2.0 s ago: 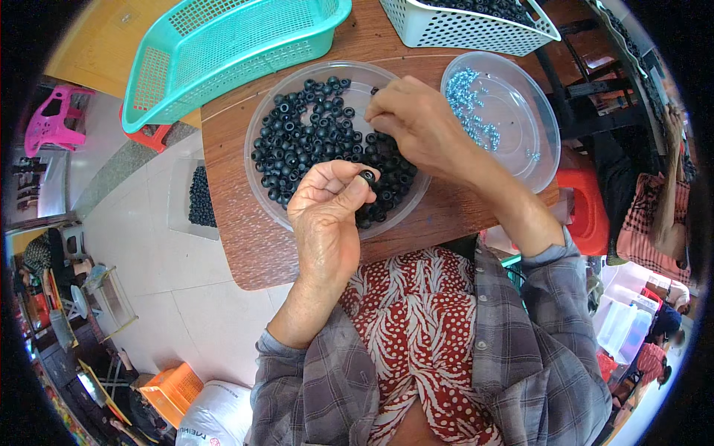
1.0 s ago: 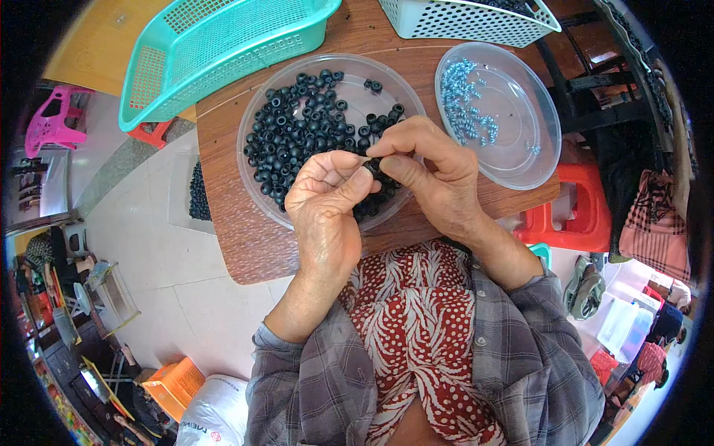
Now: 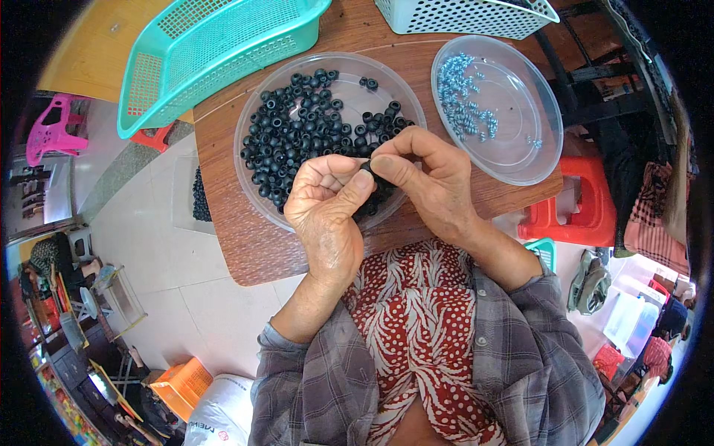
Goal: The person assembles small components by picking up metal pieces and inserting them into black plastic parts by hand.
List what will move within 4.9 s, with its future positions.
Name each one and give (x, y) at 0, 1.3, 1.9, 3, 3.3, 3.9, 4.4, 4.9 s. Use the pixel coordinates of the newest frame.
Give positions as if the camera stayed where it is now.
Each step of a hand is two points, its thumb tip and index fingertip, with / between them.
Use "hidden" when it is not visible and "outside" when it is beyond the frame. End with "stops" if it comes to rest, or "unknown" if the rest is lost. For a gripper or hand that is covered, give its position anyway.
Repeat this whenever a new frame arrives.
black plastic bead shell: hidden hidden hidden hidden (356, 113) (360, 150) (370, 157) (375, 158)
left hand: (362, 176)/(345, 165) (354, 173)/(339, 161) (373, 183)/(355, 167) (381, 102)/(376, 91) (348, 109)/(343, 99) (361, 161)/(348, 139) (362, 166)/(357, 155) (369, 170)/(361, 158)
right hand: (379, 166)/(379, 162) (383, 180)/(381, 158) (386, 195)/(392, 177) outside (433, 60)/(427, 47) (377, 155)/(376, 145) (380, 157)/(382, 147) (388, 160)/(389, 147)

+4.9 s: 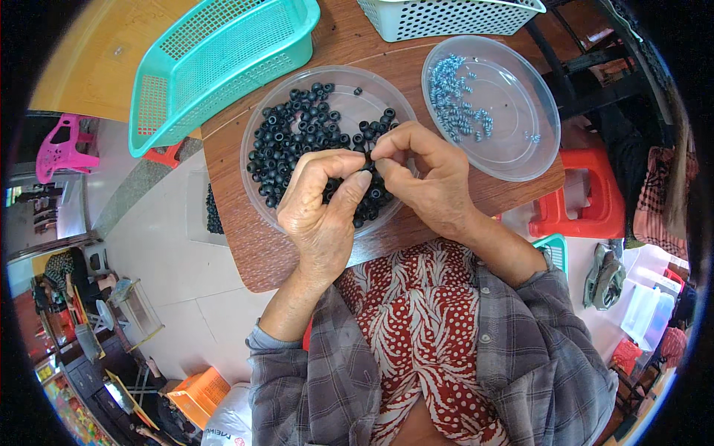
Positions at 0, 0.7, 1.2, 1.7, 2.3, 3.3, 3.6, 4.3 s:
black plastic bead shell: (369, 165) (371, 178) (402, 179) (403, 181) (402, 175) (381, 174) (390, 181) (410, 184)
small black plastic plunger: hidden hidden (510, 141) (510, 141) (510, 141) (510, 141) (510, 141) (489, 139)
left hand: (364, 177)/(356, 166) (369, 184)/(356, 167) (397, 183)/(388, 168) (395, 185)/(390, 171) (397, 181)/(388, 165) (371, 178)/(368, 166) (379, 185)/(375, 172) (401, 185)/(397, 173)
right hand: (382, 167)/(381, 154) (472, 145)/(473, 137) (535, 135)/(540, 133) (522, 137)/(526, 132) (418, 176)/(415, 163) (412, 122)/(416, 118) (521, 127)/(524, 125) (493, 147)/(495, 143)

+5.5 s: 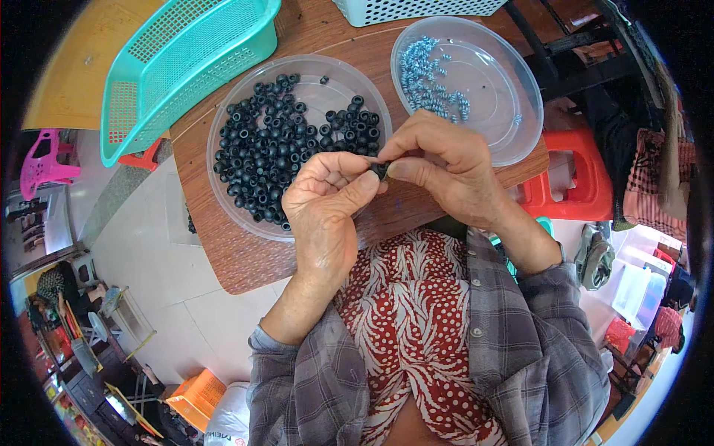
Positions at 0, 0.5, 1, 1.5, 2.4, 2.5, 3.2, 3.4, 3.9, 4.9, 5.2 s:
black plastic bead shell: (378, 171) (371, 166) (363, 167) (363, 172) (479, 15) (488, 2) hidden hidden hidden hidden hidden
black plastic bead shell: hidden hidden hidden hidden hidden hidden (336, 135) (335, 144) (334, 152) (355, 182) (371, 180)
left hand: (372, 175)/(359, 163) (367, 174)/(353, 162) (356, 176)/(338, 168) (356, 177)/(336, 170) (344, 124)/(355, 115) (344, 127)/(356, 119) (329, 142)/(315, 126) (328, 152)/(318, 134) (330, 168)/(313, 146) (350, 188)/(331, 171) (365, 188)/(350, 166)
right hand: (393, 172)/(393, 161) (386, 162)/(388, 164) (373, 178)/(375, 157) (374, 182)/(373, 155) (477, 35)/(482, 18) (483, 19)/(489, 7) (355, 143)/(350, 126) (350, 153)/(347, 135) (350, 162)/(344, 144) (392, 170)/(386, 154) (521, 119)/(521, 112)

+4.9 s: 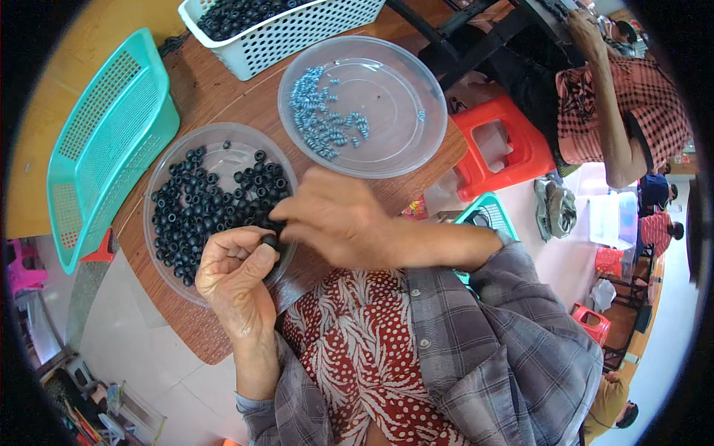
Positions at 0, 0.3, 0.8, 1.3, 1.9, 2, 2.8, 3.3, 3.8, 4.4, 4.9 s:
black plastic bead shell: (270, 242) (283, 235) (287, 232) (288, 232) (289, 229) (285, 225) (263, 221) (264, 245) (240, 245) (233, 253) (227, 247)
small black plastic plunger: (226, 144) (226, 144) (226, 144) (226, 144) (226, 144) (226, 144) (226, 144) (226, 144) (226, 144) (228, 161) (229, 179)
left hand: (267, 249)/(246, 238) (279, 245)/(262, 229) (283, 239)/(269, 225) (285, 239)/(271, 226) (281, 236)/(270, 223) (277, 232)/(268, 220) (257, 231)/(253, 214) (255, 250)/(247, 237) (238, 253)/(227, 239) (227, 261)/(221, 247) (224, 255)/(217, 244)
right hand: (299, 220)/(286, 209) (423, 117)/(421, 110) (420, 119)/(417, 110) (428, 113)/(421, 101) (410, 118)/(408, 113) (387, 134)/(385, 127) (287, 229)/(270, 224) (272, 248)/(264, 235) (260, 244)/(250, 238) (228, 162)/(227, 155) (241, 182)/(229, 174)

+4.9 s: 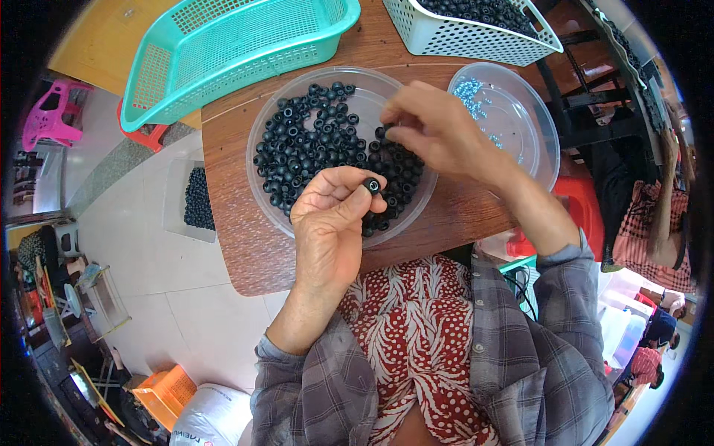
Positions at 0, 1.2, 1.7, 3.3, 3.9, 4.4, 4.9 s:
black plastic bead shell: (371, 185) (409, 188) (417, 188) hidden hidden hidden hidden
small black plastic plunger: (386, 127) (415, 188) hidden hidden hidden hidden hidden
left hand: (364, 191)/(361, 177) (403, 195)/(390, 178) (405, 195)/(393, 181) (166, 349)/(165, 350) (178, 288)/(188, 267) (123, 144)/(131, 85) (60, 189)/(52, 121)
right hand: (399, 136)/(394, 123) (422, 202)/(423, 183) (419, 201)/(429, 177) (653, 227)/(676, 136) (611, 215)/(633, 158) unknown

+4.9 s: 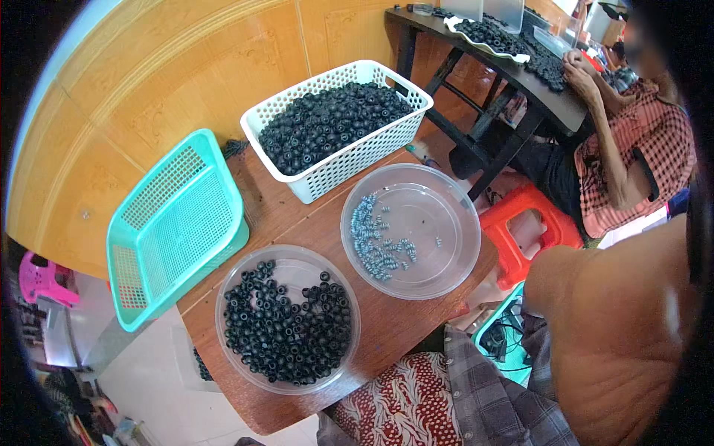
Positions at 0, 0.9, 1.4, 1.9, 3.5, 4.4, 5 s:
left hand: (135, 416)/(123, 400) outside/(97, 439) outside unknown
right hand: (585, 230)/(608, 125) (612, 250)/(633, 157) (608, 262)/(625, 174) (588, 286)/(608, 194) outside/(606, 444) (340, 321)/(330, 313) (343, 329)/(338, 320)

